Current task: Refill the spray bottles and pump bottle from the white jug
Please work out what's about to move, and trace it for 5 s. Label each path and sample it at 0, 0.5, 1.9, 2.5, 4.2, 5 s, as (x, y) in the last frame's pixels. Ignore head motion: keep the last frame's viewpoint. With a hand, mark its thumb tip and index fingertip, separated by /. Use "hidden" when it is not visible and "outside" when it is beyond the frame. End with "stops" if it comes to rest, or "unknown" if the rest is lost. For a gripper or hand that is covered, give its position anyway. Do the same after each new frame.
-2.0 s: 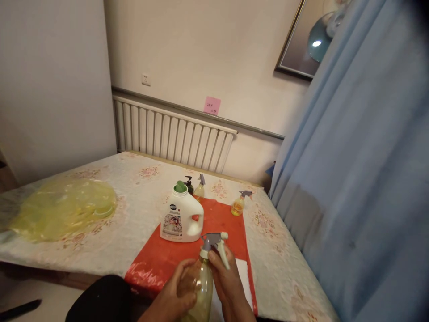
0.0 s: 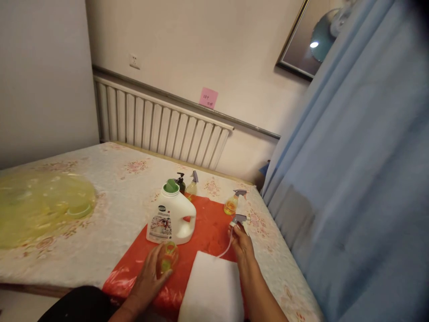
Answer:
clear yellow spray bottle body: (168, 258) (166, 259) (167, 259) (167, 261) (183, 255) (175, 241)
grey trigger spray head with tube: (239, 220) (218, 220) (200, 243) stops
white jug with green spout: (170, 217) (170, 217) (170, 217) (171, 220) (162, 213) (215, 213)
left hand: (168, 264)/(163, 243) (167, 266)/(160, 245) (165, 268)/(159, 247) (165, 271)/(160, 249) (172, 278)/(190, 254) (169, 248)/(181, 225)
right hand: (236, 221)/(234, 220) (224, 215)/(224, 212) (200, 227)/(200, 216) (184, 212)/(185, 208) (178, 212)/(179, 209) (231, 207)/(232, 204)

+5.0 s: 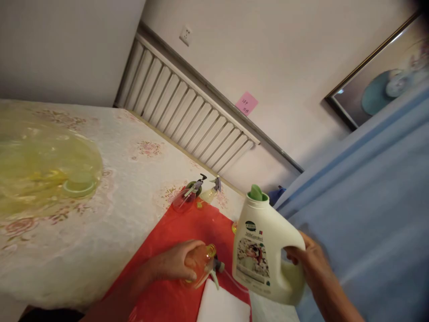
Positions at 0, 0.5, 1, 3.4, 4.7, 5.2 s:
white jug with green spout: (267, 250) (267, 300) hidden (263, 312) stops
left hand: (193, 274)/(206, 244) (190, 274)/(202, 242) (184, 282)/(198, 258) (183, 285)/(197, 261) unknown
right hand: (285, 247)/(284, 242) (293, 295)/(273, 263) unknown

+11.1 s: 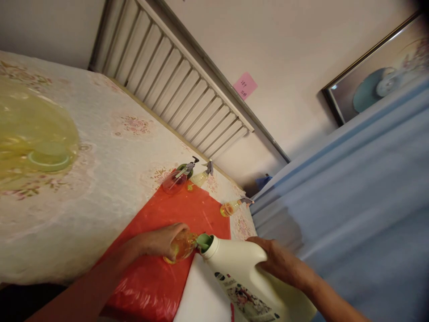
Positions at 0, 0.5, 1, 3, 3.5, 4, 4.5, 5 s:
grey trigger spray head with tube: hidden hidden hidden (206, 240) (206, 240) (203, 238) (256, 228) (243, 224)
white jug with green spout: (249, 278) (249, 279) (247, 282) (186, 204) stops
right hand: (264, 267)/(244, 253) (263, 267)/(247, 255) (262, 273)/(246, 261) (209, 217)/(213, 206) (214, 243)/(212, 235) (210, 243)/(207, 239) (245, 226)/(242, 221) (230, 224)/(228, 223)

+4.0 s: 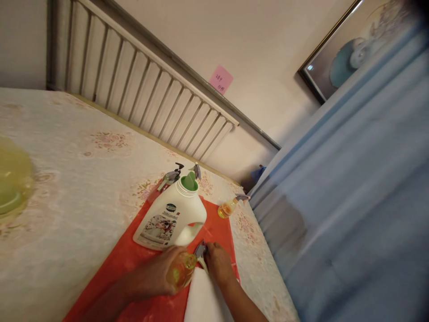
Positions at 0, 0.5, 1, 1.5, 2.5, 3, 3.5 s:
grey trigger spray head with tube: (200, 250) (249, 233) (234, 232) (204, 256) (197, 261) (198, 258) hidden
left hand: (175, 290)/(191, 254) (179, 289)/(191, 255) (174, 294)/(190, 254) (174, 294)/(191, 251) (179, 292)/(190, 254) (190, 275)/(193, 256) (192, 272)/(192, 261)
right hand: (209, 253)/(205, 250) (237, 233)/(234, 226) (220, 235)/(219, 232) (193, 264)/(195, 250) (190, 266)/(195, 263) (189, 267)/(196, 265) unknown

